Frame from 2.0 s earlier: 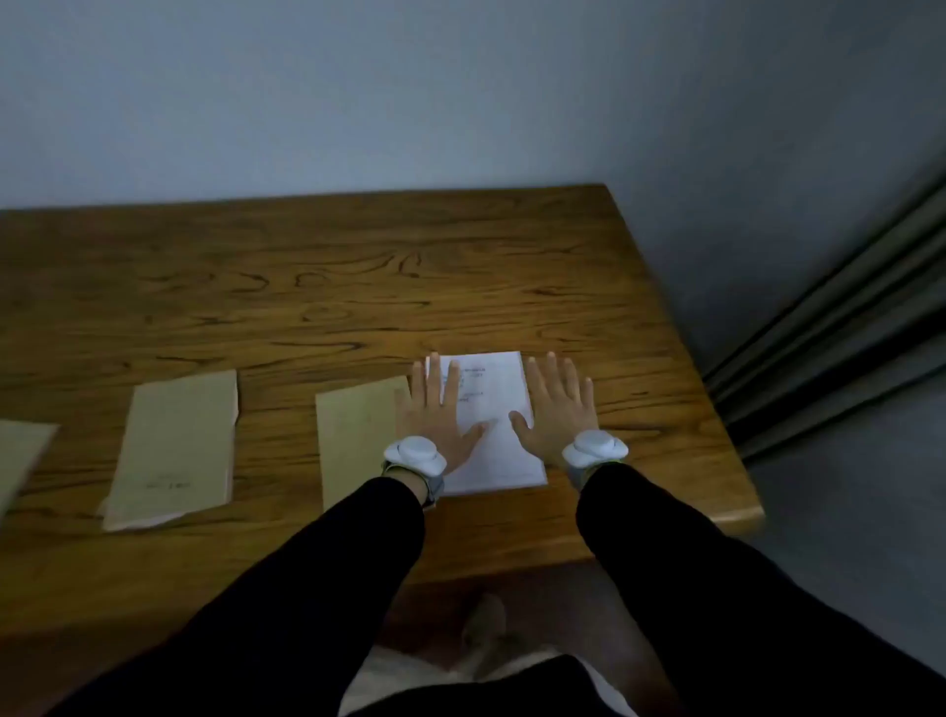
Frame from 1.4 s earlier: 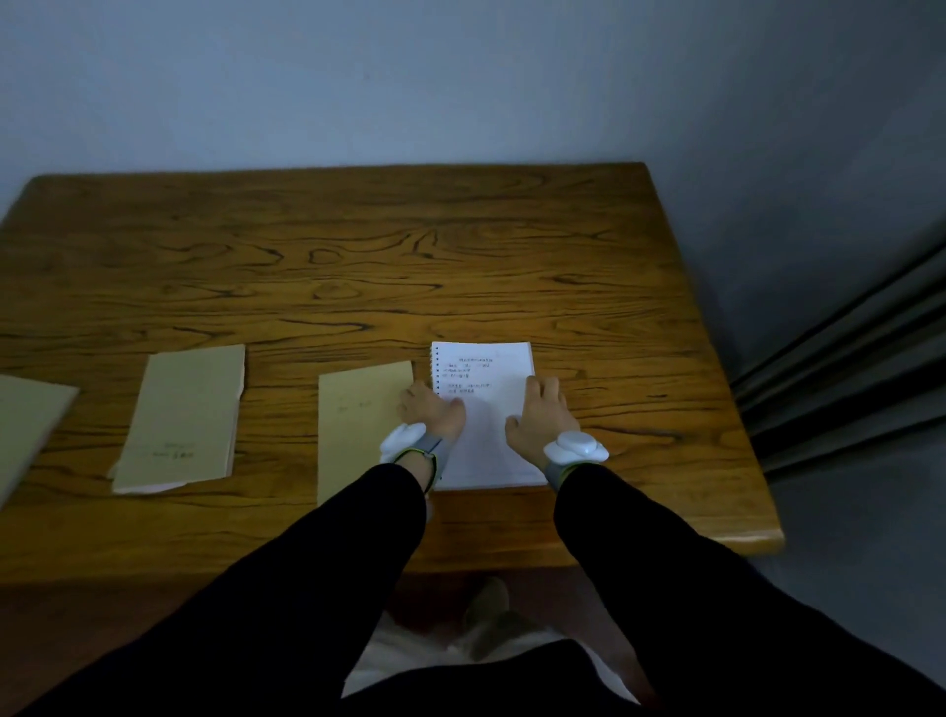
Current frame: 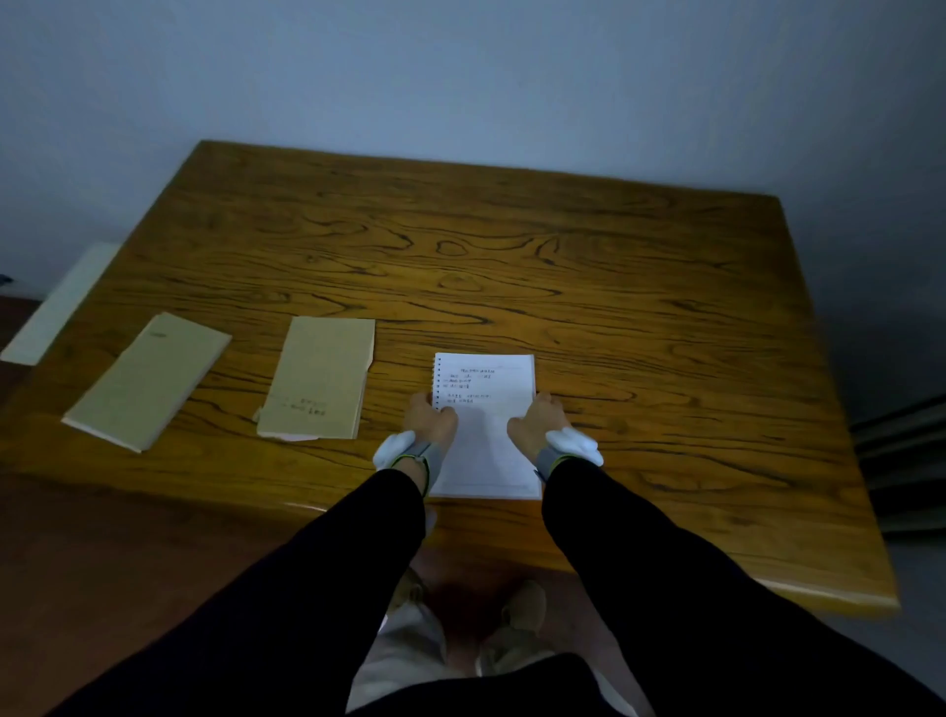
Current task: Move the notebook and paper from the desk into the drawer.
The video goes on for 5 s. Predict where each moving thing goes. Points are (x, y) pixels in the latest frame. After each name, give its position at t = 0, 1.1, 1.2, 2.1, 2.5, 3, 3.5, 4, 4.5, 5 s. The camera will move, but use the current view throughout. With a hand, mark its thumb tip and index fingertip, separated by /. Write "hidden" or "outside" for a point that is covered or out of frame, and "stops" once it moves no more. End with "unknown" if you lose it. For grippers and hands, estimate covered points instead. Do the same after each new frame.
white loose-leaf paper stack: (485, 424) (431, 401) (409, 399) (309, 373) (312, 374) (313, 369) (311, 368) (235, 354) (134, 358) (133, 371)
left hand: (449, 410)/(441, 402) (397, 403)/(390, 374) (372, 398)/(369, 373) (274, 360)/(288, 352) (284, 364)/(281, 358) (290, 353)/(296, 364) (279, 373)/(290, 358) (203, 361)/(217, 345) (104, 355)/(134, 343) (107, 361)/(133, 351)
right hand: (521, 420)/(543, 400) (466, 384)/(482, 389) (445, 384)/(456, 391) (344, 364)/(374, 369) (348, 366)/(377, 364) (355, 373)/(385, 361) (350, 371)/(376, 363) (275, 345)/(295, 352) (175, 356)/(207, 369) (170, 373)/(206, 384)

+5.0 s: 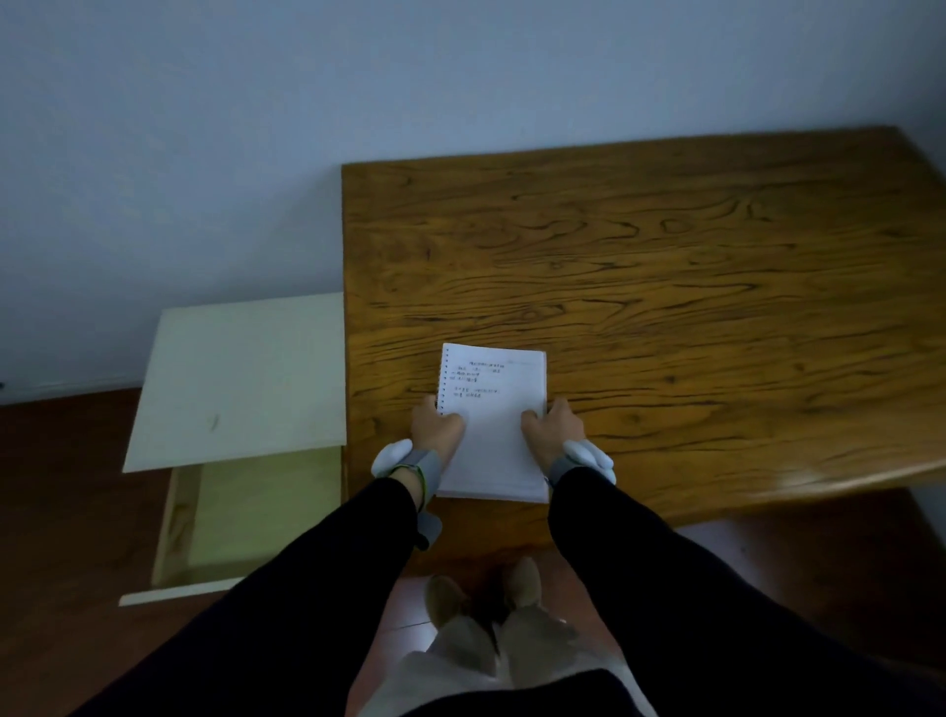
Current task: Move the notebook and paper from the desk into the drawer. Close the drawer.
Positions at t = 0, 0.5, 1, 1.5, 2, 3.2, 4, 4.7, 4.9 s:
white loose-leaf paper stack: (492, 421) (495, 425) (499, 427) (506, 437) (502, 437) (218, 456) (173, 513) (257, 497) (263, 497)
left hand: (452, 419)/(453, 403) (468, 414)/(455, 414) (472, 437)/(451, 409) (486, 444)/(480, 441) (479, 449)/(467, 440) (186, 466)/(195, 455) (157, 520)/(173, 526) (236, 503)/(242, 504) (239, 509)/(245, 503)
right hand: (531, 412)/(545, 415) (533, 416)/(542, 418) (537, 419)/(541, 421) (540, 418)/(543, 421) (535, 418)/(539, 417) (251, 429)/(282, 432) (214, 496)/(247, 512) (285, 488)/(307, 493) (292, 492)/(313, 495)

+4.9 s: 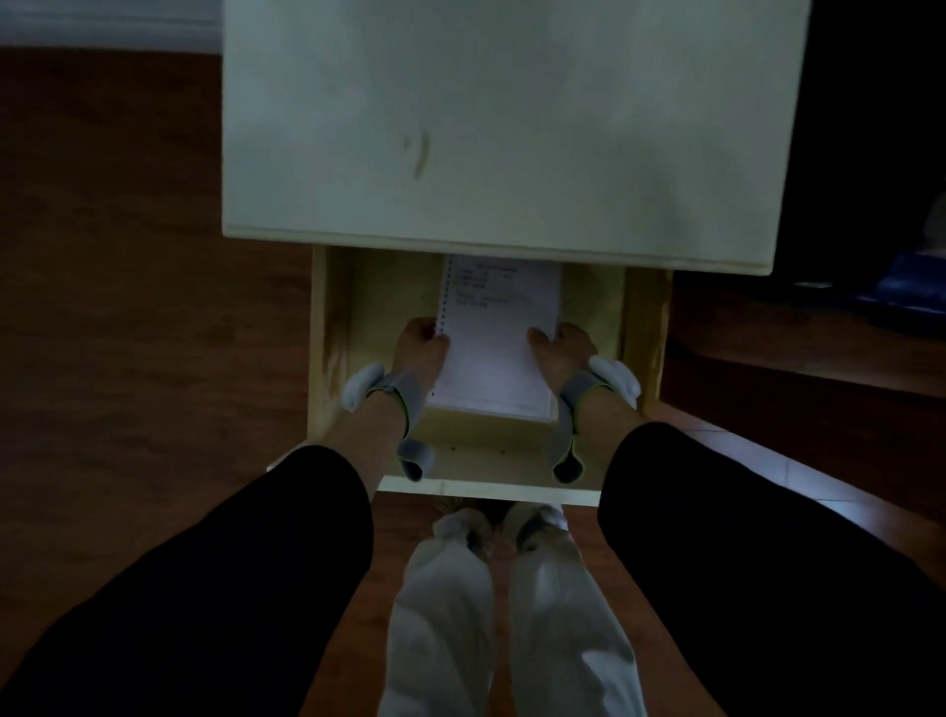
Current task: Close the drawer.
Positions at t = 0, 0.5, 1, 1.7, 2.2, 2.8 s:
wooden drawer with white front: (485, 384) (485, 384) (485, 384) (485, 341) (488, 285) (487, 261)
left hand: (441, 342)/(440, 328) (459, 364)/(459, 359) (444, 493)/(469, 498) (357, 382)/(412, 414) (363, 261)/(421, 300) (369, 204)/(432, 228)
right hand: (531, 327)/(550, 332) (550, 354)/(566, 353) (534, 478)/(506, 504) (564, 384)/(536, 416) (582, 276)/(547, 312) (590, 209)/(545, 238)

